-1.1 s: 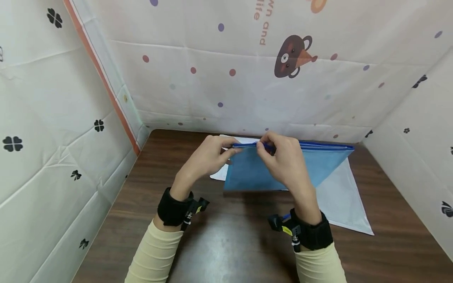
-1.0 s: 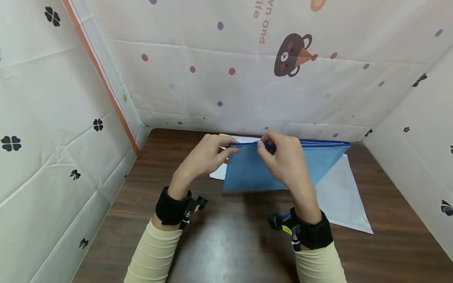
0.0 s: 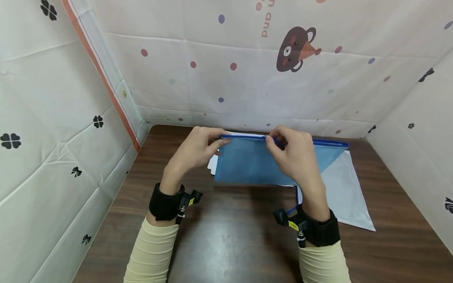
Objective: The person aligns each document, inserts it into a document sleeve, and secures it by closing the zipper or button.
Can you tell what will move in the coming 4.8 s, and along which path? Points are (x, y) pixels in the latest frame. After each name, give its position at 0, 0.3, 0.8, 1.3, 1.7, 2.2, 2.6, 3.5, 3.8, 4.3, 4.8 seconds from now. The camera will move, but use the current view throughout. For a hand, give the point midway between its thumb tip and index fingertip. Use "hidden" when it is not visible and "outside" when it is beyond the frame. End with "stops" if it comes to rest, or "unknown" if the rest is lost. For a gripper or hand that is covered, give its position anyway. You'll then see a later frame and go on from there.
blue mesh zipper document sleeve: (273, 160) (271, 159) (264, 158) (261, 158) (260, 159) (256, 162) (248, 164) (239, 160) (238, 161) (232, 157) (228, 155)
left hand: (232, 142) (227, 139) (219, 134) (216, 133) (215, 134) (245, 140) (248, 146) (238, 141) (236, 140) (231, 137) (226, 135)
right hand: (271, 138) (278, 137) (280, 136) (283, 135) (284, 136) (272, 140) (263, 143) (275, 139) (277, 138) (287, 136) (295, 134)

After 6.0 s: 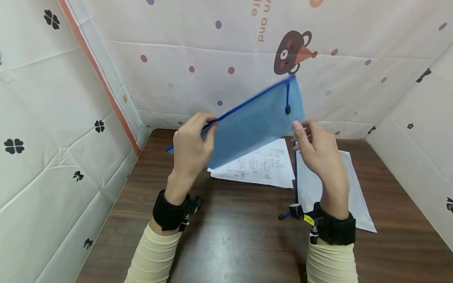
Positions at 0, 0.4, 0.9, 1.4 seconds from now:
blue mesh zipper document sleeve: (244, 132) (293, 107) (247, 110) (227, 107)
left hand: (219, 121) (260, 138) (205, 109) (188, 108)
right hand: (296, 125) (264, 134) (276, 132) (265, 130)

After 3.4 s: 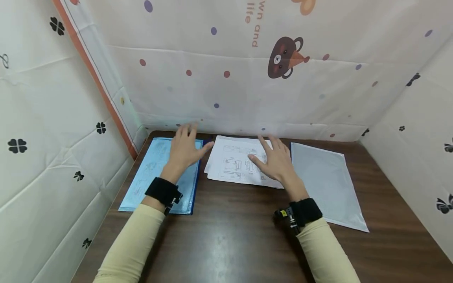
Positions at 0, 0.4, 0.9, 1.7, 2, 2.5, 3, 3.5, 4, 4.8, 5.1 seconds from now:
white mesh zipper document sleeve: (325, 184) (325, 184) (325, 184) (325, 184) (325, 184) (324, 180) (327, 175) (302, 176) (282, 152) (284, 169) (284, 173)
left hand: (205, 133) (224, 151) (225, 152) (228, 154) (234, 152) unknown

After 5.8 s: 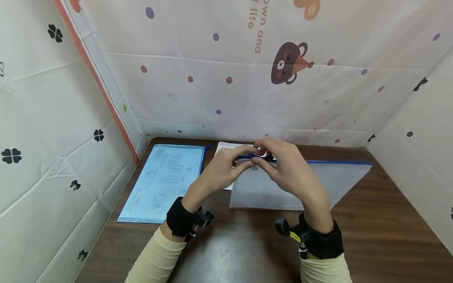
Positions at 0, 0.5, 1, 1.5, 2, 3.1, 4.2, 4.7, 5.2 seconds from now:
white mesh zipper document sleeve: (292, 184) (295, 185) (291, 183) (287, 183) (287, 183) (279, 182) (274, 180) (273, 180) (270, 179)
left hand: (258, 159) (251, 163) (248, 164) (245, 163) (244, 162) (236, 159) (232, 157) stops
right hand: (255, 156) (257, 159) (259, 159) (259, 159) (260, 159) (265, 157) (272, 156) (276, 156) (280, 156)

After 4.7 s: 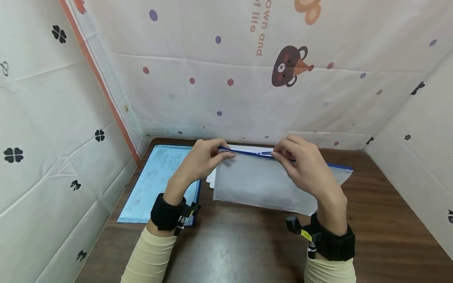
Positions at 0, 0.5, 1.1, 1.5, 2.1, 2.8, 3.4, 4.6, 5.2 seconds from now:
white mesh zipper document sleeve: (274, 181) (271, 180) (269, 177) (270, 177) (270, 177) (266, 178) (257, 171) (247, 162) (246, 166)
left hand: (233, 157) (231, 156) (229, 154) (228, 154) (226, 153) (223, 145) (212, 139) (200, 127) (197, 126)
right hand: (277, 157) (281, 157) (286, 153) (289, 152) (293, 152) (295, 151) (297, 149) (305, 146) (313, 142)

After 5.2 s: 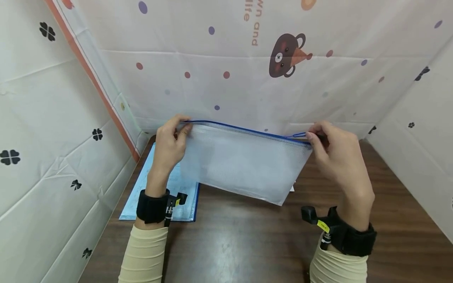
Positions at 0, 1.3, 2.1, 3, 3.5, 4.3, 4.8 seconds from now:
white mesh zipper document sleeve: (243, 161) (245, 153) (267, 137) (318, 107) (267, 151) (273, 151) (268, 145)
left hand: (192, 122) (189, 121) (223, 129) (260, 159) (269, 166) (257, 160) (254, 152)
right hand: (311, 134) (352, 116) (299, 134) (292, 133) (260, 163) (260, 155) (271, 147)

